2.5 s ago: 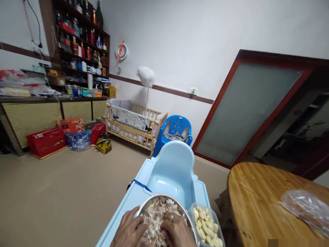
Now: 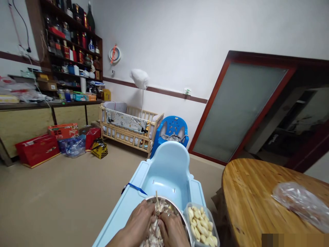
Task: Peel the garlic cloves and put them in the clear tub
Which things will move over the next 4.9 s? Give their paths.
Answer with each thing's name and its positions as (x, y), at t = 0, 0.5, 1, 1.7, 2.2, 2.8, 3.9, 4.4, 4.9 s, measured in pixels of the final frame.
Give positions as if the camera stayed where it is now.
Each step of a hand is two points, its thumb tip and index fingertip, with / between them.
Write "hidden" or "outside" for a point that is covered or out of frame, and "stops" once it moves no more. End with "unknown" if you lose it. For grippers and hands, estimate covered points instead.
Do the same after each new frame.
dry garlic stalk: (157, 199) (160, 196) (158, 198) (158, 198) (167, 200) (171, 202) hidden hidden hidden
left hand: (150, 218)/(157, 217) (152, 216)/(158, 207) unknown
right hand: (161, 219)/(156, 222) (163, 221)/(155, 209) (162, 216)/(156, 217) (169, 209)/(163, 205) (165, 215)/(159, 213) (168, 213)/(163, 212) (164, 237)/(159, 236) (166, 236)/(161, 233) (166, 235)/(161, 231)

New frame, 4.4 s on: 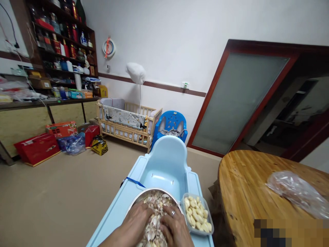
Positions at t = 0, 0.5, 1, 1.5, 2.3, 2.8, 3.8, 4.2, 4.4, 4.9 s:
garlic clove: hidden hidden hidden hidden hidden (155, 208) (155, 213) (156, 214) stops
left hand: (149, 217)/(154, 217) (148, 218)/(150, 219) (147, 218)/(153, 217) (147, 219)/(153, 216) (151, 216)/(158, 203) (155, 220)/(160, 204) (153, 221)/(161, 209) (153, 220)/(153, 223) (152, 220)/(153, 223) (152, 226)/(163, 216)
right hand: (163, 224)/(159, 222) (163, 223)/(158, 220) (163, 222)/(158, 218) (163, 223)/(158, 218) (163, 221)/(159, 216) (166, 218)/(162, 211) (166, 215)/(162, 209) (163, 215)/(160, 217) (164, 213)/(163, 217) (160, 217)/(159, 215)

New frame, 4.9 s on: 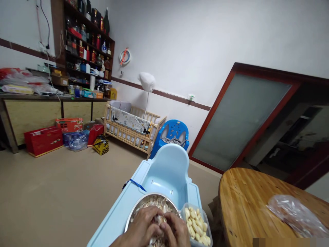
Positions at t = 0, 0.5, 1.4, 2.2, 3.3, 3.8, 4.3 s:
left hand: (155, 228)/(165, 220) (158, 225)/(163, 221) (158, 212)/(159, 221) (158, 207)/(158, 219) (156, 220)/(163, 218) (157, 213)/(161, 221) (159, 214)/(160, 223)
right hand: (162, 221)/(161, 220) (165, 221)/(160, 220) (164, 222)/(159, 222) (161, 225)/(164, 209) unknown

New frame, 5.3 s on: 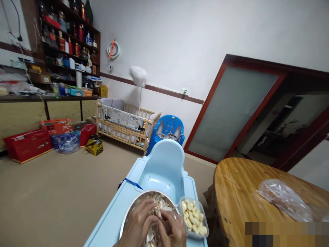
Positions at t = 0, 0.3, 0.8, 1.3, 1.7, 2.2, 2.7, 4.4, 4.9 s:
garlic clove: (158, 214) (156, 215) (157, 220) (155, 215) (152, 208) (158, 214) hidden (158, 206) (158, 207)
left hand: (153, 213)/(160, 208) (153, 216)/(162, 211) (157, 213)/(162, 223) (156, 205)/(157, 216) (152, 199)/(154, 201) (154, 206)/(157, 215) (159, 202)/(156, 223) (157, 213)/(162, 207) unknown
right hand: (160, 218)/(159, 212) (159, 221)/(154, 221) (155, 222)/(156, 225) (154, 221)/(155, 227) (158, 221)/(157, 218) (160, 216)/(155, 220) (158, 217)/(153, 215) unknown

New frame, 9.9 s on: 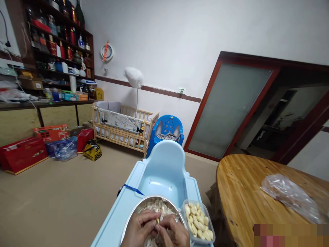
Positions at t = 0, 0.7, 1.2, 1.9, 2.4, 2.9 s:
garlic clove: (158, 220) (157, 225) (156, 224) (156, 224) (152, 221) (150, 218)
left hand: (159, 219)/(163, 216) (160, 224)/(162, 218) (160, 223)/(161, 222) (158, 227)/(161, 220) (155, 224)/(155, 218) (154, 216)/(151, 214)

